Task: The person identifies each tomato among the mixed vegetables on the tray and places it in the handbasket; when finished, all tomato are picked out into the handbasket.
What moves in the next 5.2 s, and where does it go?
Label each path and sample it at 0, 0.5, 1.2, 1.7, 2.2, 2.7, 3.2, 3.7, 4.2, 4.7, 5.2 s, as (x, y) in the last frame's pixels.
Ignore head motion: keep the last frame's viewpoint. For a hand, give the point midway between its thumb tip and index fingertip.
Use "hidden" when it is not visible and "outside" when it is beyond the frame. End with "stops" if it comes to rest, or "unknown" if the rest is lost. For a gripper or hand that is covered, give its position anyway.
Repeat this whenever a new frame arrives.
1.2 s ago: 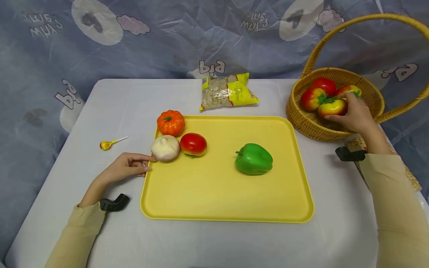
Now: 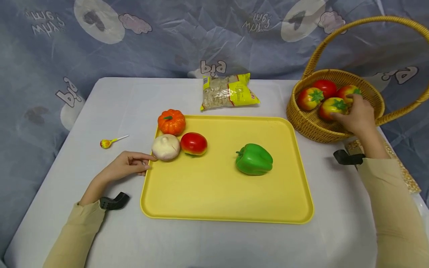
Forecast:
smooth red tomato: (194, 143) (194, 143) (194, 143) (194, 143) (194, 143) (194, 143) (192, 143) (193, 147) (201, 140) (229, 126) (275, 108)
right hand: (346, 102) (337, 93) (290, 101) (251, 112) (217, 129) (200, 136) (189, 139) (189, 148) (198, 144) (226, 128) (273, 110)

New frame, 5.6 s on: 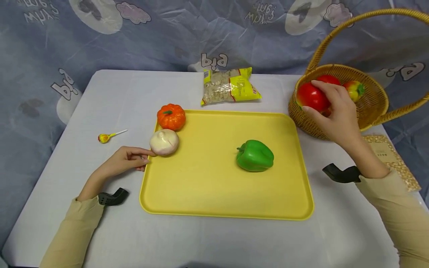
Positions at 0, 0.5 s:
smooth red tomato: (313, 98) (325, 106)
right hand: (313, 95) (327, 99)

